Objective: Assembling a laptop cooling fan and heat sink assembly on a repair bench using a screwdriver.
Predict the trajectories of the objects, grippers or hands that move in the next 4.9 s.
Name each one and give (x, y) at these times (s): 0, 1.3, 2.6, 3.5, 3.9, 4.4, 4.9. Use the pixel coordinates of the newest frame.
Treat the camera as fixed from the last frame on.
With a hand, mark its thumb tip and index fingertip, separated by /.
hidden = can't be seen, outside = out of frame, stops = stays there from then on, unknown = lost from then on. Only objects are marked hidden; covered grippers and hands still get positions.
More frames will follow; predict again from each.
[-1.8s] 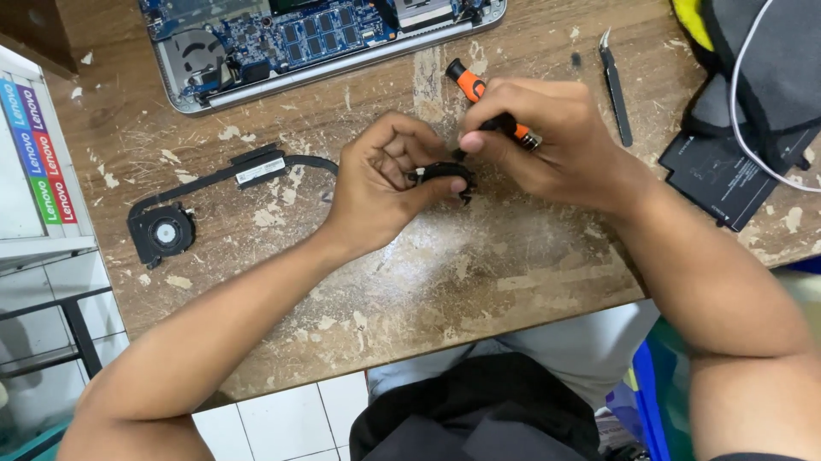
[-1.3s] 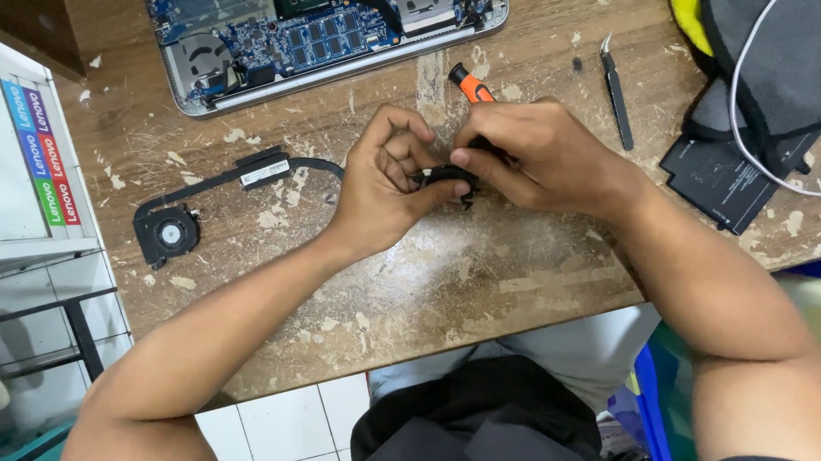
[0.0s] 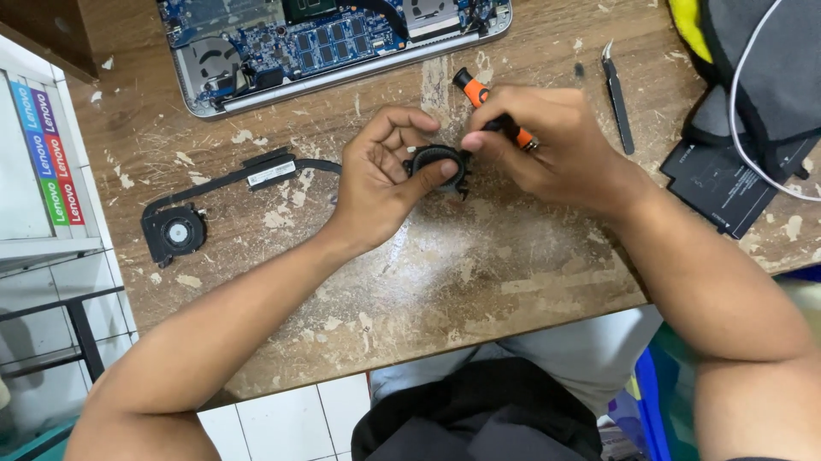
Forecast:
left hand: (454, 167)/(435, 128) (453, 171)/(440, 155) (446, 157)/(415, 148) (446, 158)/(419, 150) (446, 158)/(419, 150) (448, 160)/(419, 152) (443, 154)/(415, 149)
right hand: (464, 144)/(475, 139) (471, 144)/(476, 136) (472, 136)/(477, 135) (467, 141)/(471, 138) (466, 140)/(469, 138) (471, 140)/(471, 140) (483, 124)/(479, 124)

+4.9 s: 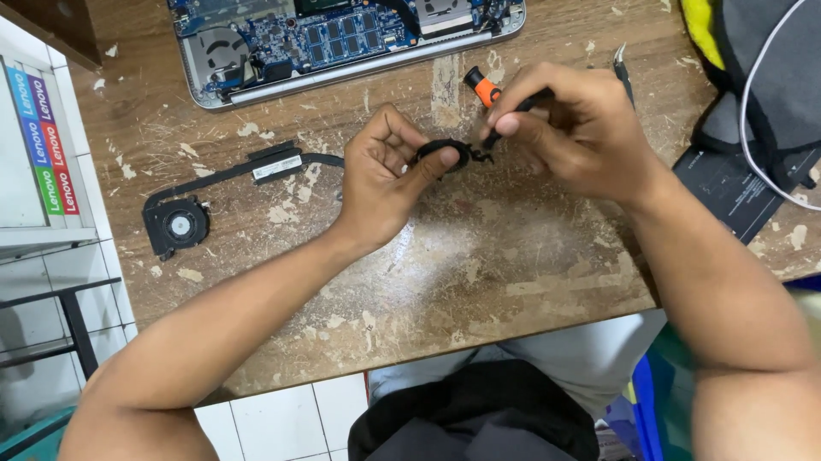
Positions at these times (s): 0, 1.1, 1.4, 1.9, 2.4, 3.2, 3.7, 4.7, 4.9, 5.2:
small laptop cooling fan: (444, 155) (444, 157) (442, 160) (455, 175) (455, 175) (458, 169) (454, 170) (459, 176) (449, 162) (461, 169)
small black brush: (513, 115) hidden hidden (515, 133) hidden hidden hidden (506, 125) (517, 123) (509, 117)
left hand: (453, 154)/(425, 148) (449, 147)/(417, 149) (450, 153)/(419, 152) (460, 191)/(441, 188) (462, 196)/(434, 209) (467, 185)/(434, 210) (466, 182)/(438, 207) (464, 187)/(441, 192) (463, 167)/(437, 154) (468, 171)/(445, 120)
right hand: (497, 125)/(492, 125) (488, 128)/(492, 128) (480, 132)/(484, 129) (499, 135)/(497, 134) (483, 152)/(488, 147) (478, 148)/(485, 141) (485, 131)/(483, 132) (490, 131)/(485, 138) (499, 126)/(489, 132) (482, 130)/(478, 130)

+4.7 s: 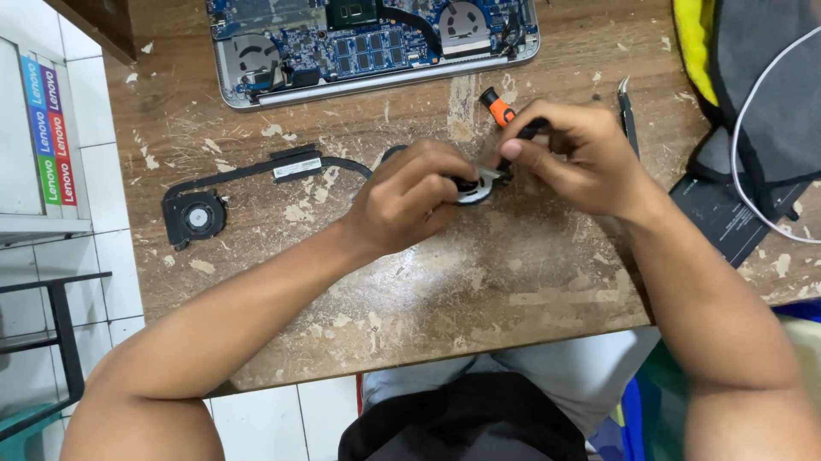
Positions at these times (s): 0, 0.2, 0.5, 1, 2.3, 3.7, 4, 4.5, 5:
small laptop cooling fan: (472, 186) (463, 171) (473, 179) (470, 168) (463, 188) (471, 207) (472, 207) (470, 199) (465, 200)
small black brush: (520, 141) (530, 139) (524, 133) (520, 141) hidden (497, 163) stops
yellow-handled brush: hidden hidden hidden hidden hidden (619, 197) (620, 197) (542, 176) (512, 184)
left hand: (476, 195)/(454, 200) (476, 177)/(452, 164) (481, 181)/(461, 133) (476, 180)/(479, 138) (477, 176)/(482, 133) (490, 229)/(496, 184) (486, 231)/(493, 178) (488, 226)/(483, 160) (468, 232)/(486, 152)
right hand: (504, 146)/(498, 152) (512, 141)/(503, 146) (497, 144)/(493, 144) (484, 139)/(487, 138) (504, 178)/(488, 148) (565, 110)/(582, 103) (580, 163)/(594, 153) (524, 194)/(524, 188) (495, 187)/(489, 183)

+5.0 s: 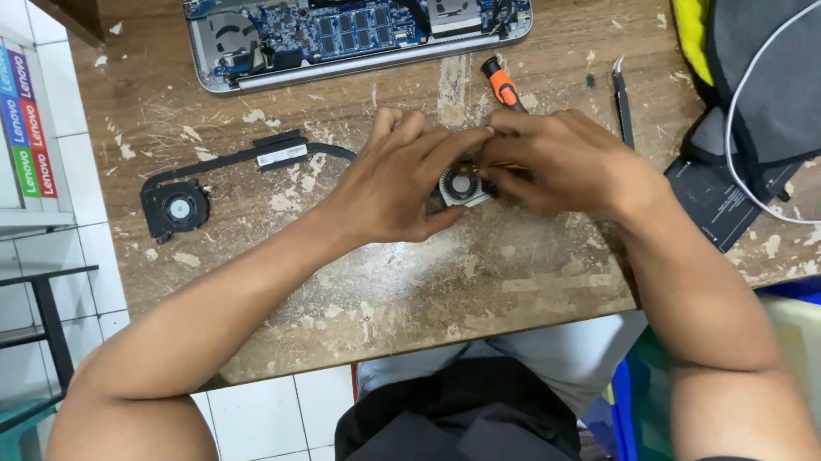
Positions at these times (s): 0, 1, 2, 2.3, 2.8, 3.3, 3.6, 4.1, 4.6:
small laptop cooling fan: (462, 184) (462, 183) (461, 178) (465, 167) stops
yellow-handled brush: (511, 166) (510, 164) (530, 150) (534, 131) (513, 165) (506, 155) (509, 155) (519, 159) (513, 161)
left hand: (465, 217)/(483, 134) (464, 220)/(461, 164) (461, 200)/(464, 158) (466, 195)/(464, 152) (453, 190)/(456, 154) (452, 189)/(456, 154) (464, 195)/(458, 154) stops
right hand: (492, 170)/(486, 166) (489, 175)/(486, 170) (515, 163)/(507, 159) (509, 142)/(506, 133) (490, 175)/(491, 175) (494, 169)/(493, 173) (488, 168)/(490, 167) (502, 173)/(499, 173) (492, 175)/(493, 174)

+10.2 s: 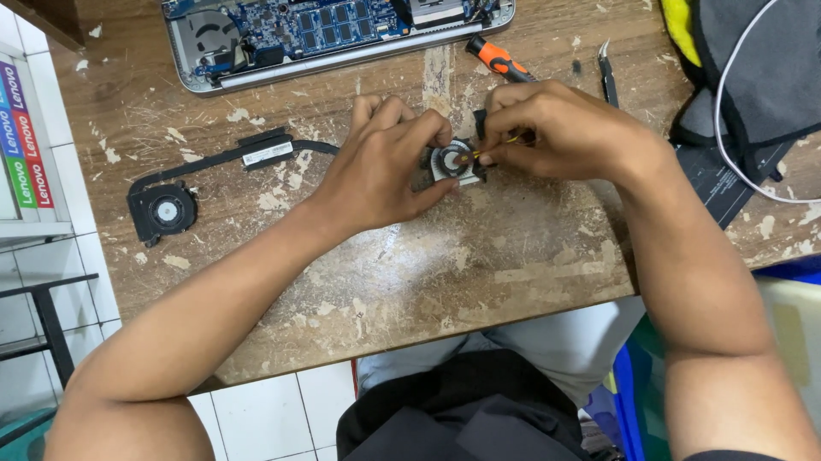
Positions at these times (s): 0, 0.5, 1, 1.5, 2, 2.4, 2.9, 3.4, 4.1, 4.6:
yellow-handled brush: (509, 142) (492, 139) (492, 140) (504, 152) (489, 142) (493, 154) (497, 155) (498, 154) (486, 149) (498, 141)
right hand: (492, 160)/(485, 153) (471, 152)/(470, 148) (472, 152)/(470, 147) (491, 168)/(481, 170) (471, 151)/(471, 150) (479, 167)/(473, 165) (481, 171)/(476, 166) (481, 170)/(478, 166) (473, 160)/(468, 159) (481, 157)/(477, 153)

